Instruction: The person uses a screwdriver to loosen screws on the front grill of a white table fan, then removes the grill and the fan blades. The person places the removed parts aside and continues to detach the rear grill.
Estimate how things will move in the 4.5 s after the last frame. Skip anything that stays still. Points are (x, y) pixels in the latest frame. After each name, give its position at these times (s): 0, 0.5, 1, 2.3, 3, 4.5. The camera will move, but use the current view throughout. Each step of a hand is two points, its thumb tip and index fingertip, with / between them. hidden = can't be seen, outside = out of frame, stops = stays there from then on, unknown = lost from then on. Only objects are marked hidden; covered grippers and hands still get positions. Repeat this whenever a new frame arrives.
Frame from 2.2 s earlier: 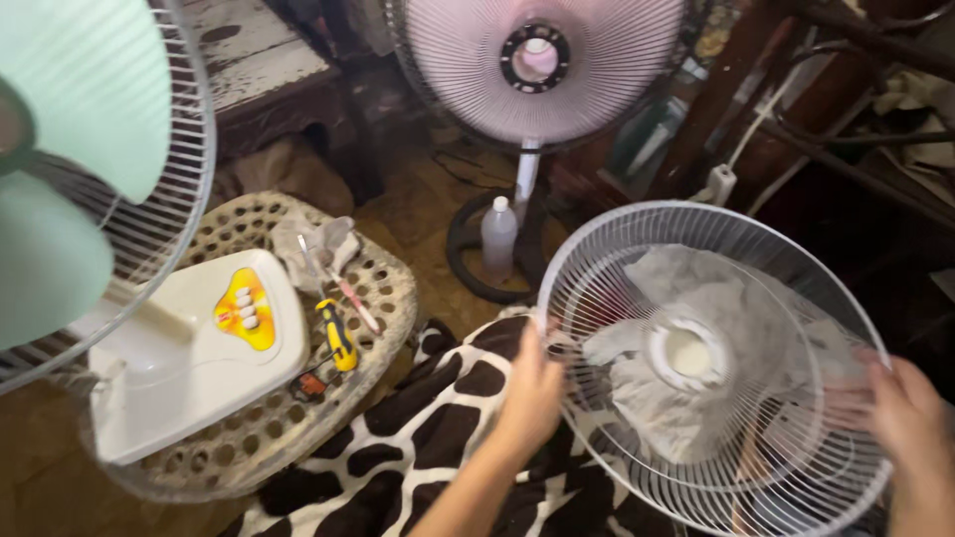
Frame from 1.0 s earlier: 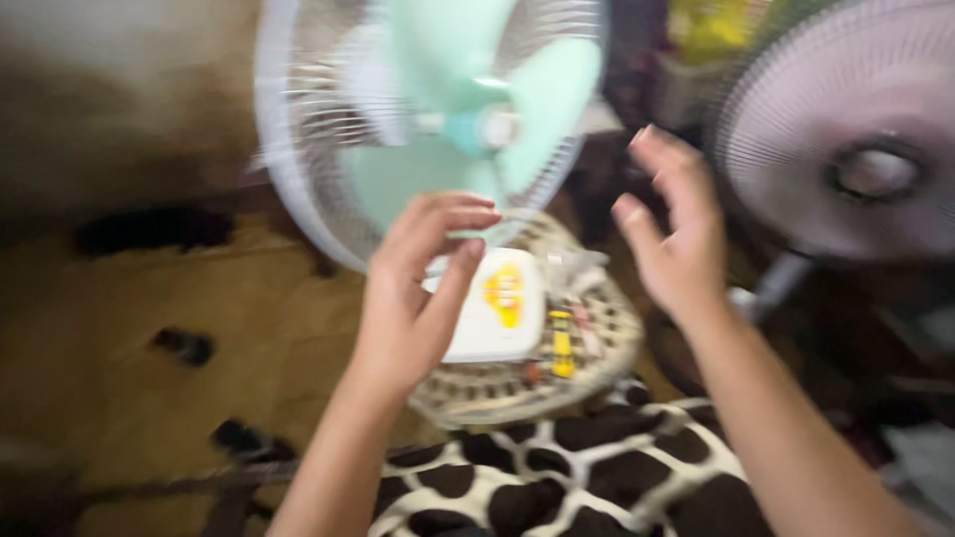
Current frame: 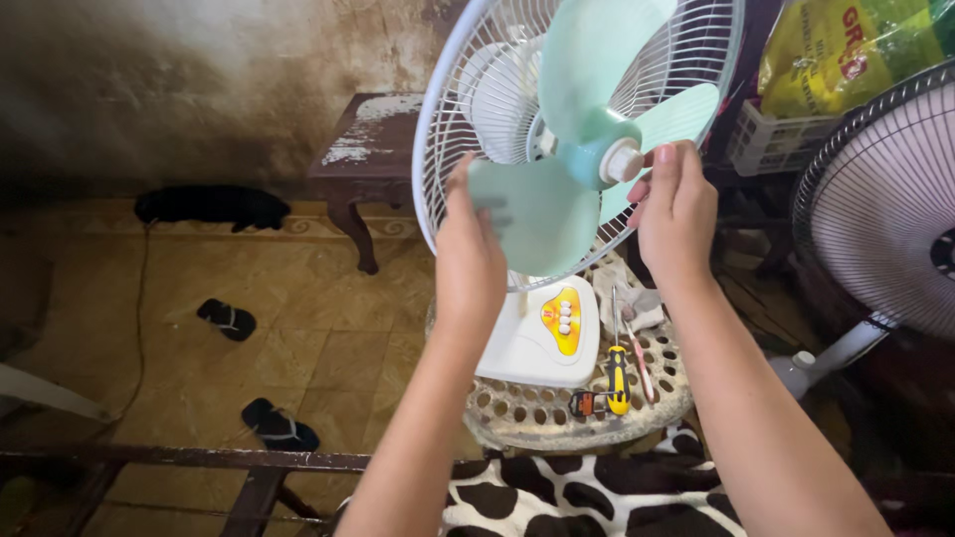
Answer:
mint green three-blade propeller: (594, 152) (588, 150) (597, 151) (602, 150) (611, 138) (581, 159)
small white blade cap nut: (622, 161) (612, 161) (616, 162) (616, 165) (647, 144) (628, 174)
left hand: (484, 212)/(470, 153) (469, 206)/(460, 145) (474, 211)/(471, 138) (477, 215)/(469, 139) (557, 254)/(561, 176) (480, 237)/(467, 164)
right hand: (660, 148)/(642, 166) (589, 177)/(633, 167) (602, 153)/(636, 176) (619, 171)/(644, 160) (670, 115)/(645, 161) (615, 172)/(641, 181)

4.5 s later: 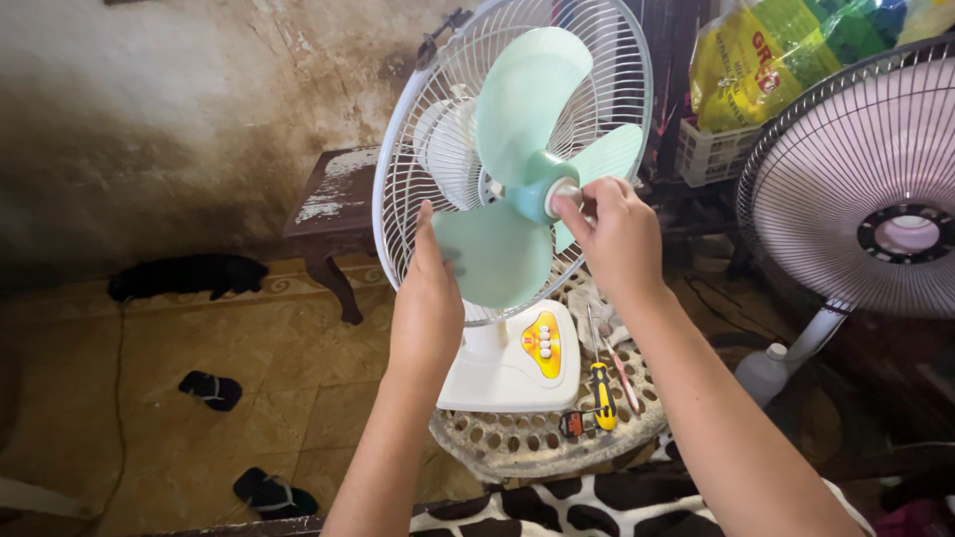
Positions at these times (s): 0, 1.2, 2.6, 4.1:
left hand: (443, 269)/(423, 205) (445, 267)/(424, 204) (446, 265)/(418, 207) (476, 284)/(435, 222)
right hand: (557, 197)/(583, 203) (572, 186)/(580, 207) (555, 217)/(574, 181) (565, 191)/(588, 191)

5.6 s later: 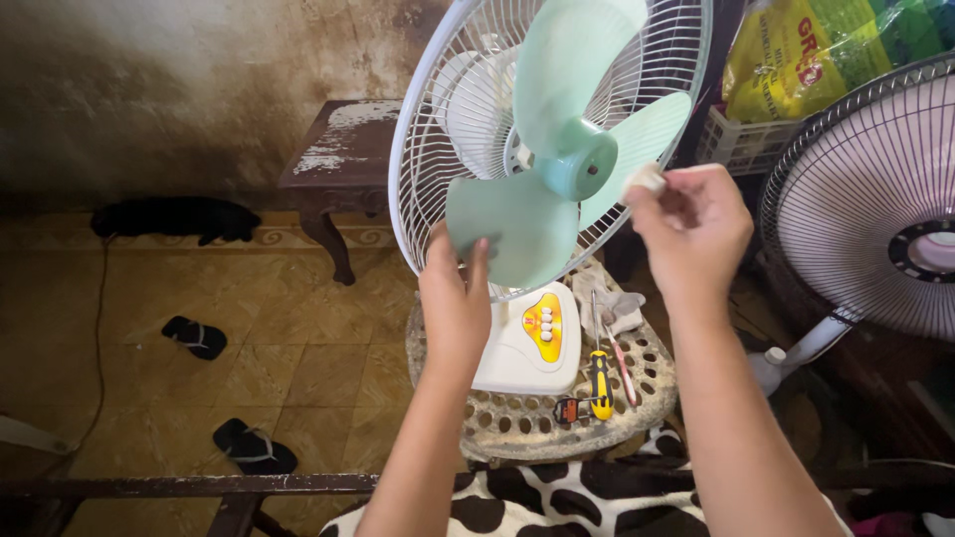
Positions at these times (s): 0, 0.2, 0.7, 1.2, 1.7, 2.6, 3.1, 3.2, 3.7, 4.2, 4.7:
mint green three-blade propeller: (576, 161) (577, 160) (581, 169) (573, 176) (578, 180) (604, 189) (664, 208) (687, 207) (896, 362) outside outside
small white blade cap nut: (645, 182) (651, 178) (624, 219) (596, 233) (627, 206) (625, 231) (703, 235) (716, 239) (911, 423) outside outside
left hand: (482, 242)/(467, 216) (484, 233)/(480, 216) (490, 250)/(496, 232) (483, 234)/(491, 217) (499, 256)/(499, 247) (498, 269)/(510, 249) (553, 290)/(543, 248) (562, 287)/(552, 244) (727, 367)/(727, 338) outside outside
right hand: (638, 190)/(663, 188) (656, 174)/(658, 168) (622, 232)/(633, 200) (602, 245)/(605, 222) (621, 222)/(625, 189) (618, 240)/(629, 207) (691, 251)/(707, 217) (702, 250)/(723, 215) (903, 440)/(941, 408) outside outside

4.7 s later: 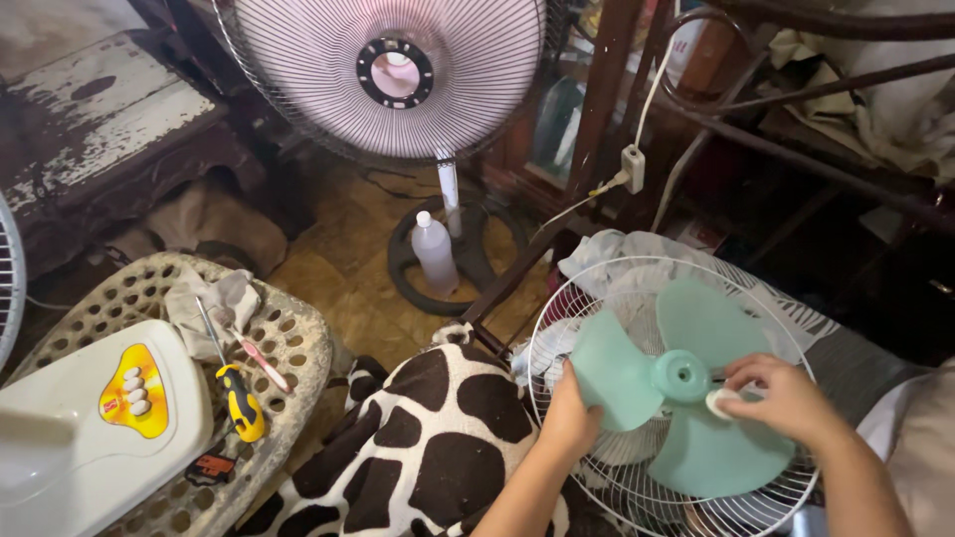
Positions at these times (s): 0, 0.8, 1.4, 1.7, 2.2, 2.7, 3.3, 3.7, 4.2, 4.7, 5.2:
small white blade cap nut: (722, 403) (636, 327) hidden hidden hidden hidden hidden hidden hidden hidden hidden
white table fan with rear grill: (45, 440) (45, 440) (45, 440) (45, 440) (45, 440) (45, 440) outside outside outside outside outside
left hand: (597, 405)/(570, 352) (373, 361)/(372, 314) outside outside outside unknown
right hand: (717, 402)/(731, 389) (625, 335)/(631, 311) outside outside outside outside outside outside outside outside outside

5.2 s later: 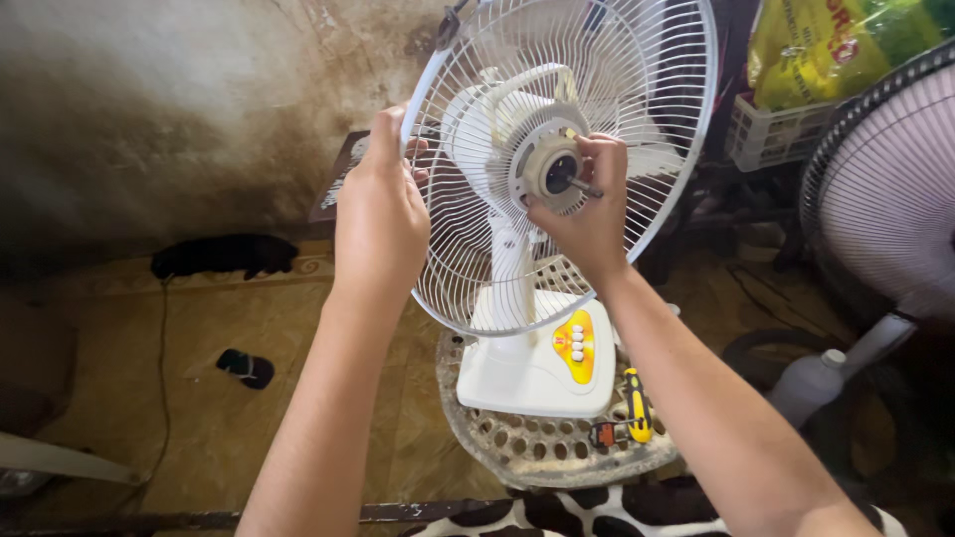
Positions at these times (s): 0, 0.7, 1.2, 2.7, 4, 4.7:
left hand: (399, 161)/(404, 111) (403, 158)/(405, 99) (425, 173)/(419, 107) (512, 249)/(464, 140) (407, 221)/(410, 162) (410, 224)/(410, 168)
right hand: (532, 199)/(575, 149) (554, 166)/(590, 128) (544, 196)/(561, 136) (559, 195)/(576, 138) (558, 190)/(540, 144) (553, 207)/(561, 141)

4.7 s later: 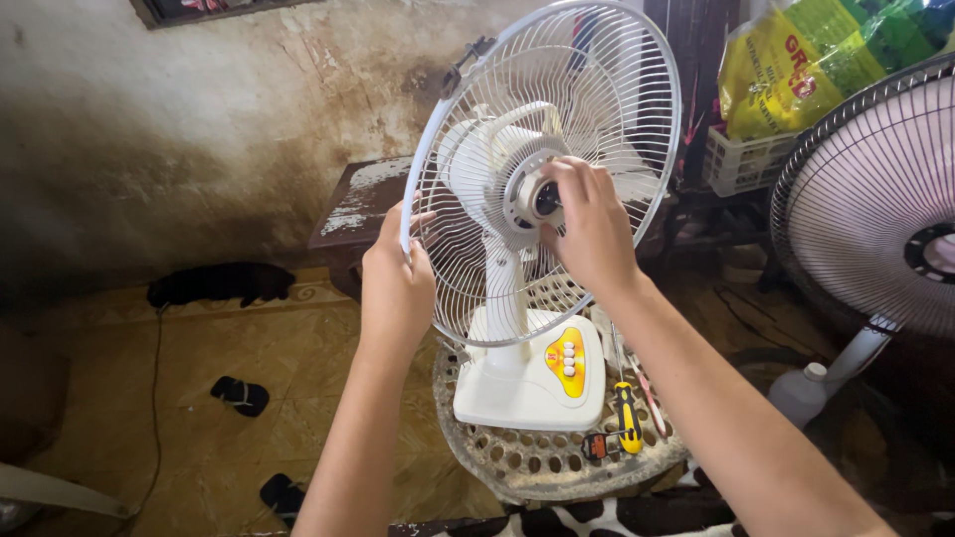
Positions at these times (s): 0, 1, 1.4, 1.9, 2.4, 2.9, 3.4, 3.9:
left hand: (411, 243)/(412, 193) (416, 248)/(421, 189) (417, 245)/(422, 185) (420, 251)/(422, 190) (424, 256)/(425, 195) (420, 253)/(424, 197) (452, 296)/(386, 239) (528, 408)/(479, 363)
right hand: (542, 228)/(548, 169) (525, 204)/(577, 136) (521, 214)/(549, 153) (519, 233)/(544, 147) (534, 239)/(541, 164) (552, 227)/(536, 162) (525, 201)/(565, 173) (536, 194)/(571, 165)

